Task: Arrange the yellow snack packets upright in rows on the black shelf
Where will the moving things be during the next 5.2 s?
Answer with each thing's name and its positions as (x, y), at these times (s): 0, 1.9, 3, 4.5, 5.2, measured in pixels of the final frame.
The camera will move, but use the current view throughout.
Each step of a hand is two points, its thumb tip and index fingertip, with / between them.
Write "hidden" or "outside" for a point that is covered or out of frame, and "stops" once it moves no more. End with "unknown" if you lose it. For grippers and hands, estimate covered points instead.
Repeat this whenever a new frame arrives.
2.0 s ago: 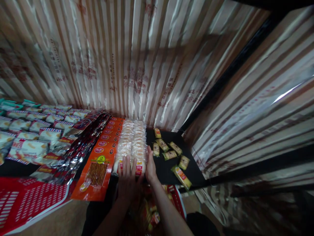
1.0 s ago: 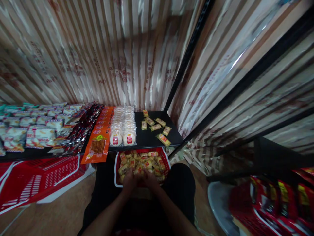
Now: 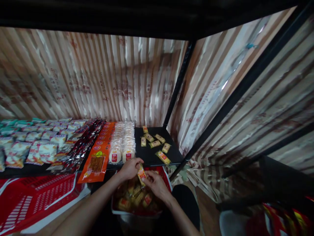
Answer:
yellow snack packet: (142, 175) hidden (145, 129) stops
left hand: (138, 165)/(143, 163) (143, 128)/(144, 128) (128, 214)/(132, 210) unknown
right hand: (143, 178)/(141, 175) (144, 127)/(143, 125) unknown

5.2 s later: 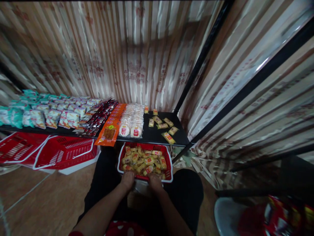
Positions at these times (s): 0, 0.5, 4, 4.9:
left hand: (132, 176)/(134, 177) (132, 175)/(134, 178) (136, 157)/(139, 155) (155, 135)/(158, 132)
right hand: (150, 182)/(147, 179) (151, 183)/(146, 179) (147, 156)/(146, 158) (160, 135)/(160, 136)

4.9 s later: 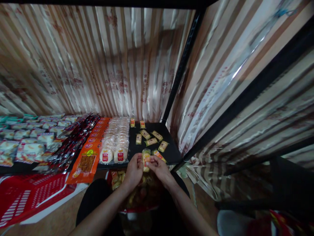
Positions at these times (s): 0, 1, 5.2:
yellow snack packet: (146, 160) (138, 121) (137, 122)
left hand: (141, 161)/(144, 156) (138, 123)/(138, 123) (130, 213)/(138, 198)
right hand: (145, 162)/(147, 161) (138, 122)/(138, 124) (145, 217)/(137, 211)

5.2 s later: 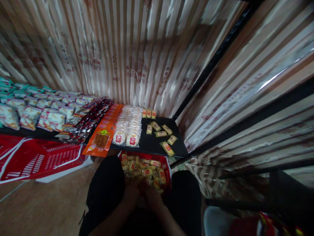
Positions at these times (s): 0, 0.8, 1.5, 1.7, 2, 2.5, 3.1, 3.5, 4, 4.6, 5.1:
yellow snack packet: hidden hidden hidden hidden hidden (150, 167) (155, 154) (164, 129) (160, 117) stops
right hand: (149, 196)/(141, 190) (141, 173)/(137, 171) (143, 164)/(138, 161) (144, 165)/(139, 159) (148, 172)/(146, 164) (155, 174)/(153, 170) (161, 155)/(158, 158) (167, 128)/(165, 129) (162, 118)/(163, 118) stops

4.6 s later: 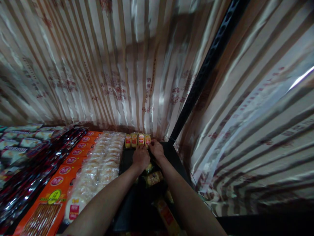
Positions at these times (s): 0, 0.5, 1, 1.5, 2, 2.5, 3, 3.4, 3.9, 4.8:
yellow snack packet: hidden hidden (133, 171) (135, 181) (137, 198) (139, 190) (150, 156) (157, 141) (155, 140) (154, 142)
yellow snack packet: (142, 162) (142, 162) (142, 162) (142, 162) (142, 162) (142, 162) hidden hidden hidden (146, 172)
left hand: (147, 151)/(147, 149) (146, 155)/(146, 150) (135, 183)/(137, 169) (132, 191)/(129, 176) (132, 198)/(138, 190) unknown
right hand: (149, 144)/(150, 142) (150, 145)/(151, 143) (144, 169)/(140, 165) (143, 183)/(139, 172) unknown

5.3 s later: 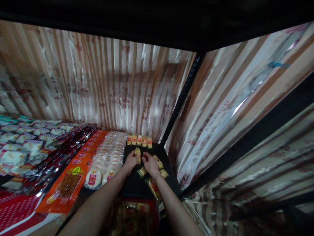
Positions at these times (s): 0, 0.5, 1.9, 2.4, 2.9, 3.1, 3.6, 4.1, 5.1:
yellow snack packet: (138, 155) (134, 152) (129, 141) stops
yellow snack packet: (142, 172) (142, 172) (142, 172) (142, 172) (142, 172) (142, 172) (145, 168) (137, 167) (135, 146)
right hand: (144, 158)/(142, 154) (137, 157)/(136, 156) unknown

